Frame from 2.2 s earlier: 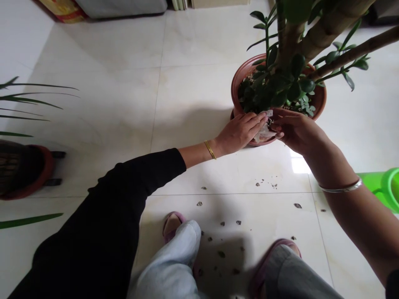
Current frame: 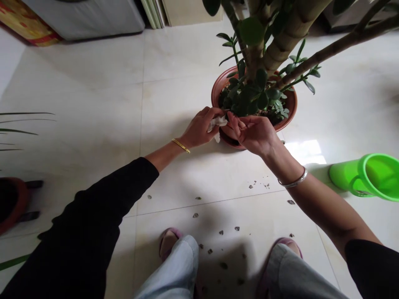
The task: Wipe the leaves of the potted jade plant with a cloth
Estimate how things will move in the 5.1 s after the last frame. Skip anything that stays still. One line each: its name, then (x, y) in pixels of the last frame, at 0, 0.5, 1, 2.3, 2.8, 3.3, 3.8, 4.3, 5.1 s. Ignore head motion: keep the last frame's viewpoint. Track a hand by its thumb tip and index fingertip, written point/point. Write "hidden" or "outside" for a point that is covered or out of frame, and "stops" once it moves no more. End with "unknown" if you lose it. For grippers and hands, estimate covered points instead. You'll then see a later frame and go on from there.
white cloth: (218, 125) (213, 115) (229, 145) (267, 153) (297, 65) (269, 48) (286, 50) (298, 50) (282, 85)
left hand: (219, 126)/(224, 113) (213, 121)/(215, 107) (217, 123)/(217, 99) (226, 106)/(223, 118) (264, 60)/(273, 54) (257, 57)/(263, 55) (251, 60)/(269, 46) (256, 59)/(267, 52) (245, 78)/(255, 66)
right hand: (238, 121)/(241, 109) (243, 131)/(236, 124) (233, 143)/(231, 136) (273, 142)/(263, 142) (300, 45)/(296, 27) (276, 65)/(262, 29) (299, 50)/(284, 7) (300, 72)/(293, 18) (296, 98)/(280, 61)

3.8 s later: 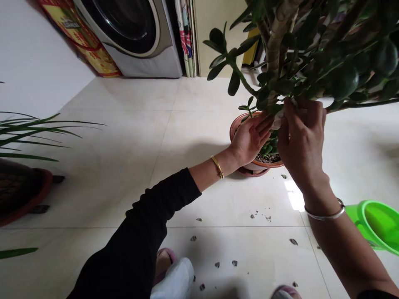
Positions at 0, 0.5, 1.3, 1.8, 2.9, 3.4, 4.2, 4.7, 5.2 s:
white cloth: (280, 117) (285, 120) (277, 135) (262, 115) (268, 101) (268, 106) (311, 104) (316, 128) (278, 91)
left hand: (260, 117)/(271, 112) (263, 117)/(269, 115) (256, 126)/(262, 121) (252, 105)/(261, 94) unknown
right hand: (286, 119)/(278, 99) (286, 130)/(282, 107) (285, 143)/(276, 124) (267, 123)/(261, 100) (279, 115)/(274, 79) (278, 119)/(264, 86) (324, 114)/(317, 79) (326, 130)/(317, 101) (287, 104)/(272, 100)

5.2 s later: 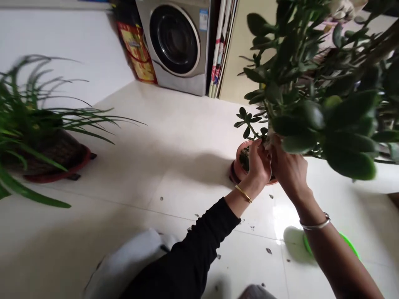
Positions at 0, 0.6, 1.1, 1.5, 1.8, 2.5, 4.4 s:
white cloth: (269, 141) (270, 146) (269, 140) (263, 148) (262, 147) (244, 135) (246, 158)
left hand: (263, 141)/(265, 142) (256, 136)/(262, 132) (263, 138)/(268, 131) (262, 136)/(264, 130) (262, 139)/(264, 132) (241, 132)/(247, 126) (228, 135)/(228, 145)
right hand: (272, 149)/(266, 144) (276, 155)/(270, 137) (276, 151)/(271, 132) (267, 141)/(263, 131) (268, 141)/(263, 130) (249, 137)/(242, 127) unknown

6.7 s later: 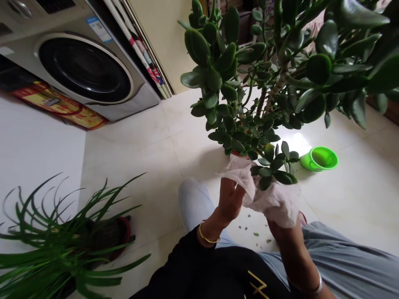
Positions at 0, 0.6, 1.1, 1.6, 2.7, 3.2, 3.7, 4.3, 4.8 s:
white cloth: (265, 193) (267, 186) (266, 187) (264, 189) (256, 202) (294, 201) (289, 190) stops
left hand: (252, 176)/(254, 172) (262, 174)/(261, 166) (259, 173)/(262, 171) (254, 175)/(260, 169) (234, 185)/(227, 180) (258, 192)/(243, 172) (257, 181)/(268, 173) (255, 179)/(266, 178) (253, 181)/(258, 184)
right hand: (254, 200)/(258, 188) (262, 184)/(265, 183) (260, 188)/(258, 181) (257, 191)/(256, 185) (257, 210)/(256, 206) (301, 208)/(294, 199) (281, 190)/(289, 183) (288, 183)/(289, 185) (287, 184)/(289, 188)

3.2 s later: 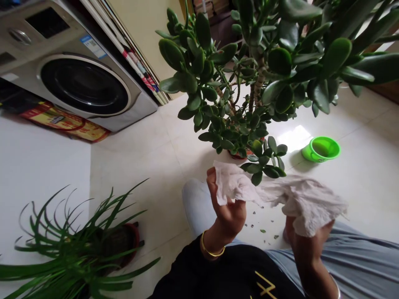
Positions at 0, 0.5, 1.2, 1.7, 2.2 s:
white cloth: (284, 193) (278, 182) (278, 177) (277, 179) (276, 189)
left hand: (244, 186)/(227, 168) (246, 176)/(255, 167) (243, 174)/(253, 172) (242, 176)/(246, 179) (232, 190)/(235, 188)
right hand: (295, 200)/(288, 191) (271, 183)/(278, 175) (277, 176)/(277, 178) (277, 177)/(278, 180) unknown

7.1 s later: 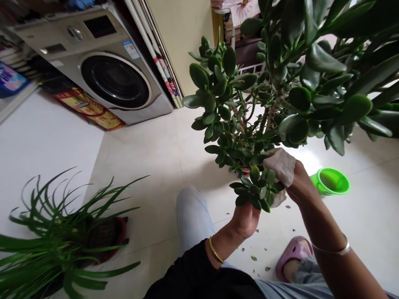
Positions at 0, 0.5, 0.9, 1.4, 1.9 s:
white cloth: (281, 169) (271, 161) (275, 162) (283, 157) (269, 155)
left hand: (260, 194)/(265, 188) (260, 193)/(265, 182) (262, 193)/(265, 185) (264, 196)/(269, 192) (268, 198)/(269, 194)
right hand: (263, 169)/(265, 159) (254, 163)/(261, 161) (257, 159)/(268, 163) (264, 159)/(269, 148) (250, 154)/(255, 150)

